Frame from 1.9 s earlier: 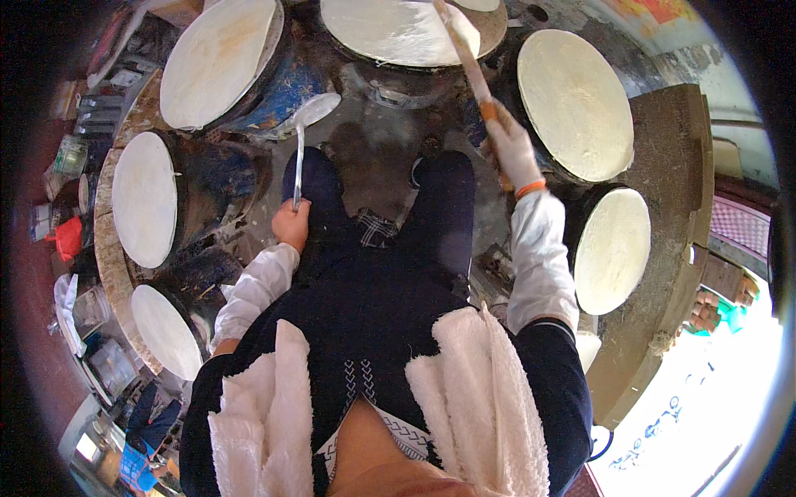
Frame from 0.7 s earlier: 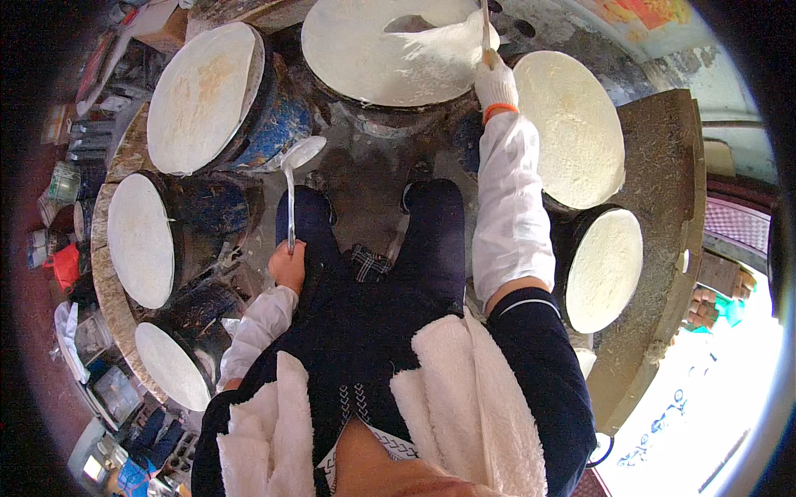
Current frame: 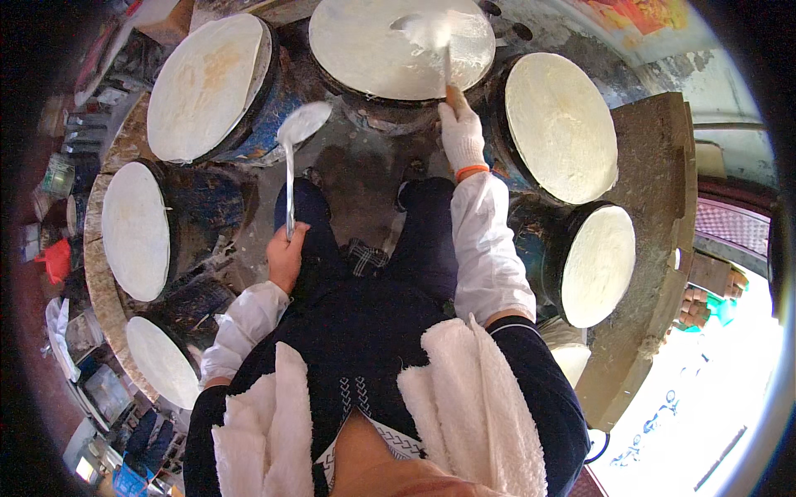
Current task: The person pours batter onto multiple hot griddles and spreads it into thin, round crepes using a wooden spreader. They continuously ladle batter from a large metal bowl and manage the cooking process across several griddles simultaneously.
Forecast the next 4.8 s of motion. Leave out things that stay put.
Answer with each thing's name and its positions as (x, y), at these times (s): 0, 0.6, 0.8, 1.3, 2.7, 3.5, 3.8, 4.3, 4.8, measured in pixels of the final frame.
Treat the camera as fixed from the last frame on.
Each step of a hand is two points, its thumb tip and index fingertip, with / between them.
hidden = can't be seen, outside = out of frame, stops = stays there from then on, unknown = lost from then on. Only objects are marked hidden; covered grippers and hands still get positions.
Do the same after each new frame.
metal ladle: (289, 152) (322, 63) (335, 47) (360, 69) (265, 178) (284, 155) (262, 222) (201, 271) (185, 265)
long wooden spreader: (448, 72) (487, 40) (450, 65) (402, 67) (248, 113) (184, 353) (189, 422) (212, 109) (173, 145)
left hand: (300, 224)/(303, 230) (314, 92)/(331, 91) (340, 54)/(351, 56) (363, 71)/(378, 81) (251, 196)/(276, 184) (257, 211)/(288, 197) (248, 243)/(270, 233) (207, 296)/(220, 281) (191, 291)/(202, 274)
right hand: (447, 106)/(456, 89) (470, 80)/(478, 68) (459, 89)/(459, 72) (411, 115)/(416, 96) (325, 177)/(305, 130) (251, 446)/(209, 451) (278, 405)/(212, 397) (253, 150)/(258, 131) (216, 133)/(211, 113)

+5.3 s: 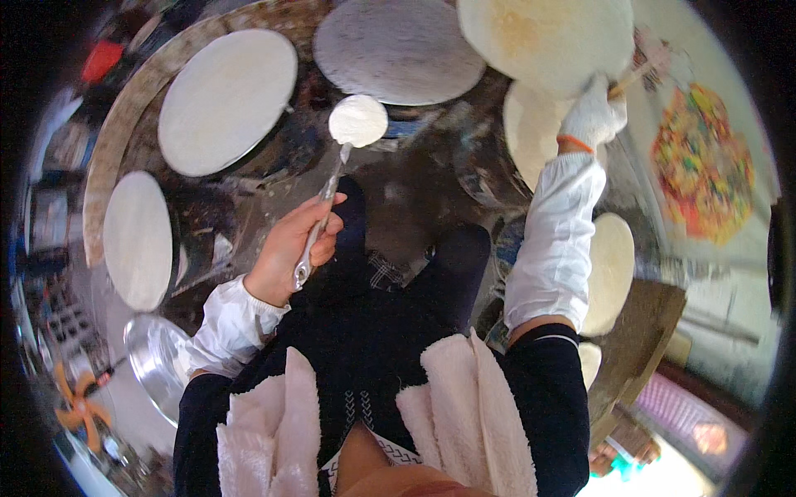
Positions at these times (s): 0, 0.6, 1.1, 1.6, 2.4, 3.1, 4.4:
metal ladle: (336, 174) (491, 232) (514, 258) (516, 257) (377, 144) (425, 34) (312, 194)
long wooden spreader: (632, 77) outside (420, 470) (423, 481) (518, 184) (500, 92) (430, 44)
thin round crepe: (547, 27) (554, 443) (466, 453) (466, 449) hidden hidden hidden
left hand: (325, 200)/(344, 198) (462, 232)/(472, 234) (493, 259)/(498, 259) (494, 256)/(500, 258) (365, 161)/(386, 162) (399, 64)/(407, 39) (306, 249)/(306, 249)
right hand: (596, 76)/(596, 83) (535, 488)/(532, 485) (423, 460)/(419, 454) (427, 460)/(416, 454) (532, 253)/(519, 212) (480, 123)/(487, 110) (421, 72)/(430, 63)

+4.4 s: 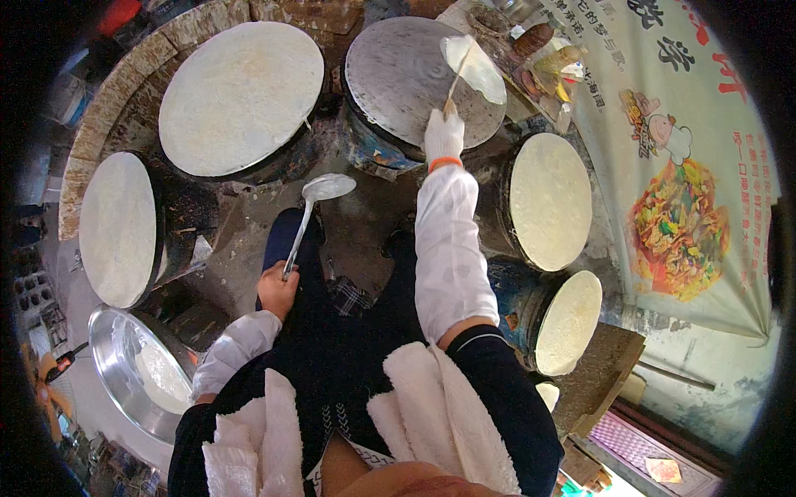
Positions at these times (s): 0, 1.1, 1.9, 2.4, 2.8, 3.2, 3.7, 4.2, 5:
metal ladle: (306, 216) (301, 215) (297, 219) (293, 220) (291, 219) (277, 221) (270, 220) (264, 220) (288, 213)
long wooden spreader: (454, 87) (440, 74) (436, 91) (404, 110) (414, 123) (363, 134) (340, 94) (351, 128) (376, 159)
left hand: (293, 273)/(292, 271) (292, 268)/(292, 268) (291, 271)/(291, 272) (290, 273)/(289, 273) (288, 272)/(287, 274) (276, 277)/(277, 275) (273, 275)/(274, 274) (269, 277)/(271, 275) (286, 268)/(283, 266)
right hand: (439, 114)/(448, 105) (452, 109)/(453, 99) (460, 125)/(458, 106) (449, 151)/(445, 134) (444, 169)/(438, 160) (347, 173)/(347, 164) (337, 110)/(329, 112) (342, 150)/(334, 156) (370, 199)/(371, 189)

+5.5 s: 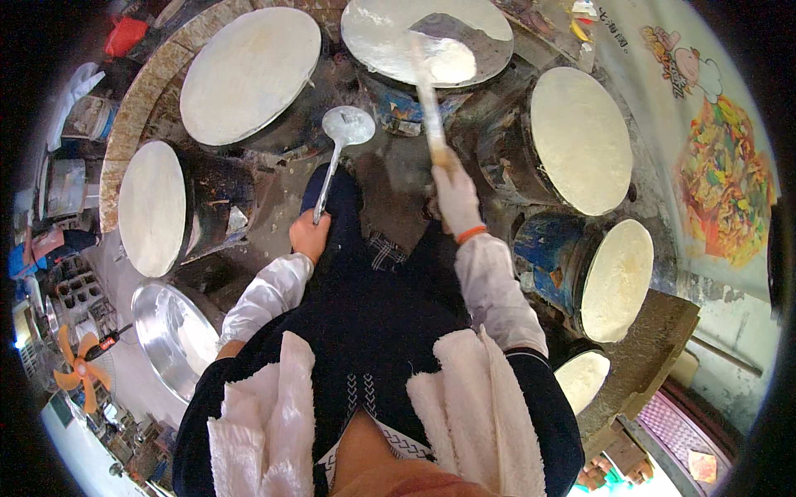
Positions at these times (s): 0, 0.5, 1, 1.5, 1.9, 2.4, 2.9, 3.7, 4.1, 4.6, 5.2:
metal ladle: (335, 159) (335, 163) (329, 165) (330, 165) (328, 152) (293, 120) (332, 53) (362, 53) (354, 85) (248, 252) (193, 266)
long wooden spreader: (430, 114) (472, 112) (497, 84) (479, 75) (457, 63) (458, 75) (476, 58) (437, 52) (430, 96) (334, 100) (193, 129)
left hand: (326, 215)/(321, 215) (328, 214)/(322, 219) (323, 216)/(317, 220) (324, 215)/(318, 217) (326, 207)/(326, 214) (274, 160)/(300, 161) (325, 73)/(339, 73) (354, 57)/(373, 59) (347, 102)/(372, 103) (248, 274)/(264, 261) (204, 298)/(213, 283)
right hand: (438, 166)/(447, 146) (480, 169)/(483, 155) (491, 116)/(504, 100) (473, 92)/(489, 76) (447, 90)/(459, 75) (459, 102)/(471, 81) (469, 80)/(475, 67) (432, 70)/(445, 55) (436, 119)/(442, 94) (354, 151)/(362, 146) (232, 138)/(233, 108)

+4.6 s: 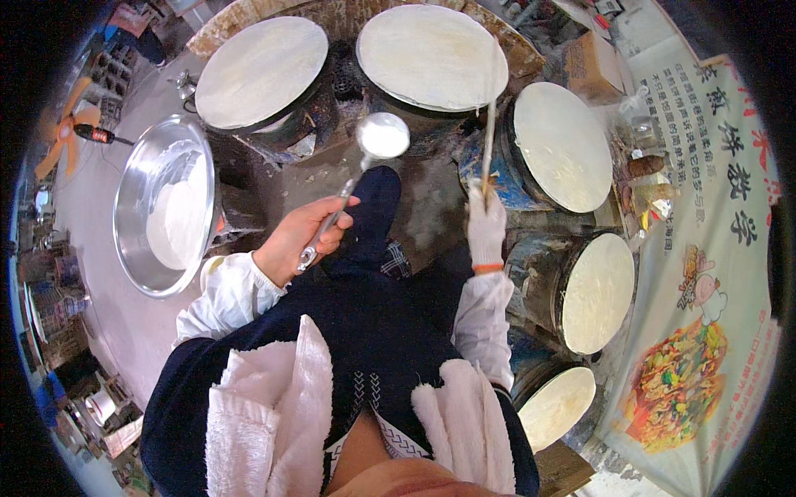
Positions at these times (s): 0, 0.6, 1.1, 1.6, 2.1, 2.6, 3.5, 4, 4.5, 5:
metal ladle: (352, 184) (281, 148) (297, 136) (425, 168) (523, 325) (533, 359) (527, 334) (521, 265) (539, 266) (539, 265)
long wooden spreader: (489, 143) (365, 52) (423, 26) (648, 366) outside (283, 480) (478, 489) (591, 372) (581, 353) (578, 356)
thin round crepe: (432, 57) (436, 58) (450, 43) (609, 251) outside (338, 476) outside stops
left hand: (337, 200)/(355, 203) (267, 182)/(285, 177) (281, 167)/(300, 166) (399, 185)/(411, 193) (513, 316)/(511, 322) (522, 348)/(518, 352) (509, 327)/(508, 336) (497, 261)/(502, 272) (517, 263)/(517, 271) (518, 261)/(517, 270)
right hand: (473, 187)/(474, 188) (386, 90)/(408, 71) (440, 48)/(449, 46) (622, 338)/(621, 338) outside (287, 461)/(286, 455) (453, 471)/(456, 469) (556, 373)/(556, 392) (557, 374)/(557, 382) (559, 366)/(564, 383)

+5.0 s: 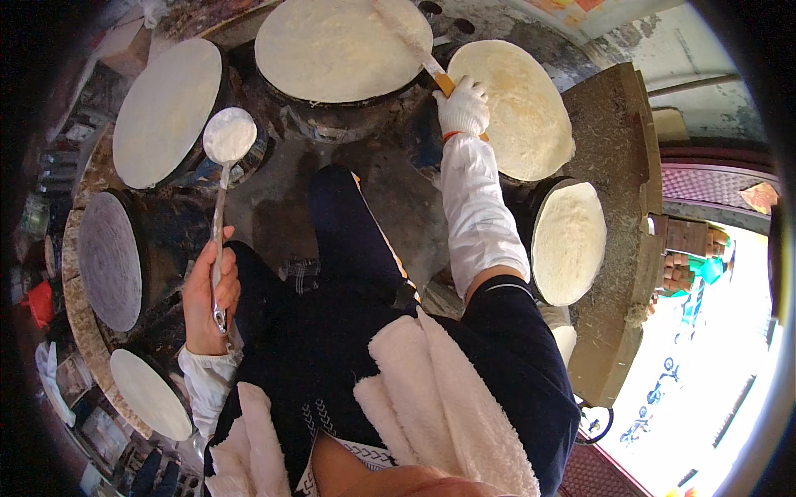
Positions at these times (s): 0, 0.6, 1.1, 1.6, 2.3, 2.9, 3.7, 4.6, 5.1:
metal ladle: (221, 201) (247, 191) (351, 200) (362, 214) (222, 277) (278, 456) (314, 460) (289, 466) (293, 442)
long wooden spreader: (429, 65) (664, 245) (538, 441) (536, 416) (517, 170) (227, 440) (282, 457) (240, 453) (252, 465)
thin round crepe: (512, 109) (612, 173) (559, 368) (533, 357) (526, 390) hidden hidden hidden hidden
left hand: (209, 245)/(229, 230) (230, 233)/(252, 220) (314, 231)/(336, 220) (324, 248)/(348, 235) (222, 306)/(242, 280) (284, 451)/(279, 443) (310, 451)/(312, 445) (308, 467)/(308, 459) (307, 443)/(310, 441)
right hand: (440, 93)/(466, 88) (639, 227)/(633, 229) (535, 409)/(528, 406) (512, 405)/(507, 407) (486, 216)/(493, 193) (237, 425)/(227, 418) (281, 448)/(281, 445) (228, 448)/(231, 446) (232, 459)/(237, 457)

